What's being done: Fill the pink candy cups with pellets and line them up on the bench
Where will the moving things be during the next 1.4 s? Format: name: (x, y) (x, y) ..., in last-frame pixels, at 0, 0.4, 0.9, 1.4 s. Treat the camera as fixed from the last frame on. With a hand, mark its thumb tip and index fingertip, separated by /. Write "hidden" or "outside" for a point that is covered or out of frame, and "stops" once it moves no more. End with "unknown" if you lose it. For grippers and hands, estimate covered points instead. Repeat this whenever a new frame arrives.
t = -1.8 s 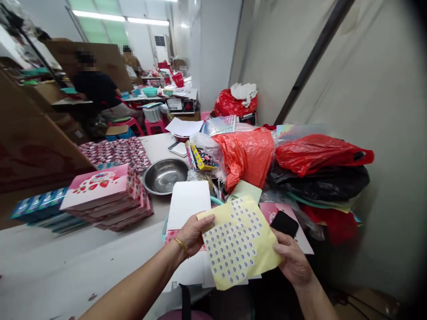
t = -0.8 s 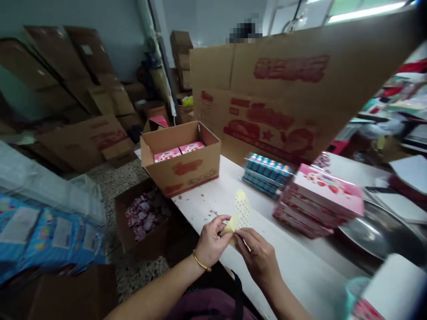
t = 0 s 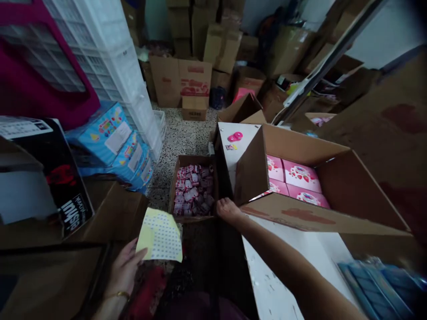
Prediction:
yellow sticker sheet: (160, 236) (150, 236) (146, 235) (150, 230)
left hand: (151, 248)/(142, 235) (144, 244)/(139, 233) (139, 245)/(135, 235) (144, 239)/(140, 229)
right hand: (221, 208)/(220, 209) (229, 197)/(229, 197) (230, 203)/(231, 205) (233, 210)/(233, 212)

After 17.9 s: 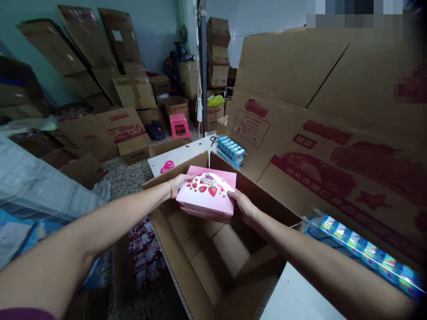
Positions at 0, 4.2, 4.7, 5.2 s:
stack of pink strawberry boxes: hidden (191, 204) (181, 209) (181, 209)
right hand: (228, 191)/(224, 186) (210, 215)/(202, 219) (188, 222)/(196, 229) (224, 231)/(223, 216)

